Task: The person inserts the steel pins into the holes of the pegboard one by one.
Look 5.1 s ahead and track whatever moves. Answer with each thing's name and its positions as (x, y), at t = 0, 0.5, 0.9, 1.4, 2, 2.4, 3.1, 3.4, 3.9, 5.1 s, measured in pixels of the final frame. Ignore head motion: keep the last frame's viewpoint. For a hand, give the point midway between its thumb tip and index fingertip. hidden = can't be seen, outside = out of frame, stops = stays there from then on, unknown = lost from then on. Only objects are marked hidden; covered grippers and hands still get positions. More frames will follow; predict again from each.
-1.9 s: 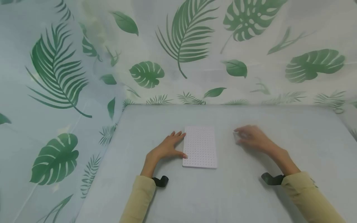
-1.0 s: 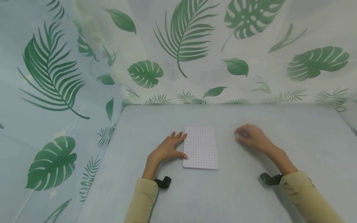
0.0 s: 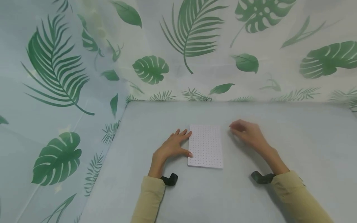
thin steel pin: (230, 129) (219, 128) (212, 129) (210, 130) stops
right hand: (237, 129) (226, 126) (219, 125) (217, 126) (216, 128) (216, 130) (234, 132) (243, 132) (249, 136) (250, 137)

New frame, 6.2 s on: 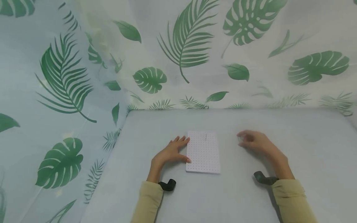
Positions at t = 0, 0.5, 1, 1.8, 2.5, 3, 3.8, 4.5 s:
thin steel pin: hidden (243, 133) (241, 133) (232, 133) (221, 135) (212, 135) (208, 138) (209, 137)
right hand: (243, 139) (249, 133) (247, 131) (239, 132) (227, 132) (219, 131) (214, 135) (222, 133)

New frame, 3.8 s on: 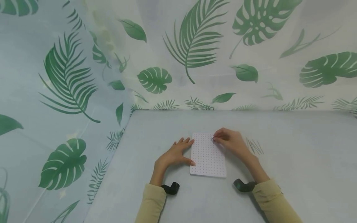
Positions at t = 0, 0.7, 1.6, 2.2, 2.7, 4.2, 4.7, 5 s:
thin steel pin: hidden hidden hidden hidden hidden (235, 135) (229, 135) (225, 136)
right hand: (220, 138) (228, 135) (253, 136) (252, 142) (252, 141) (241, 132) (237, 131) (233, 133)

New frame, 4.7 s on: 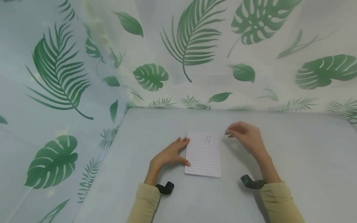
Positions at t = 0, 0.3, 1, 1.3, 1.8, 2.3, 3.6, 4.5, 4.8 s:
thin steel pin: (225, 134) (221, 136) (213, 140) (210, 142) stops
right hand: (233, 131) (229, 133) (220, 137) (217, 139) (214, 141) (216, 142) (252, 142) (256, 142) (259, 139)

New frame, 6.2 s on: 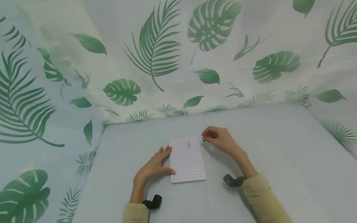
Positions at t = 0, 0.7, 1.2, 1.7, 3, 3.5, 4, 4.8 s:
thin steel pin: (202, 139) (194, 143) (191, 143) (190, 145) stops
right hand: (209, 138) (200, 141) (197, 141) (196, 142) (222, 141) (232, 138) stops

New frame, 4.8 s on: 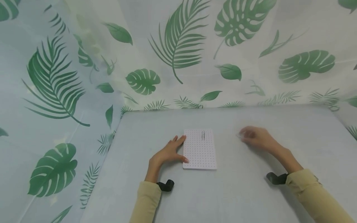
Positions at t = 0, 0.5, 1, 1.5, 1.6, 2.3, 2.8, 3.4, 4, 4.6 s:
thin steel pin: (240, 134) (241, 134) (234, 135) (225, 136) (224, 136) (211, 137) (204, 138) stops
right hand: (247, 137) (248, 134) (241, 134) (232, 134) (231, 134) (218, 134) (211, 135) (209, 137) (210, 138) (221, 133)

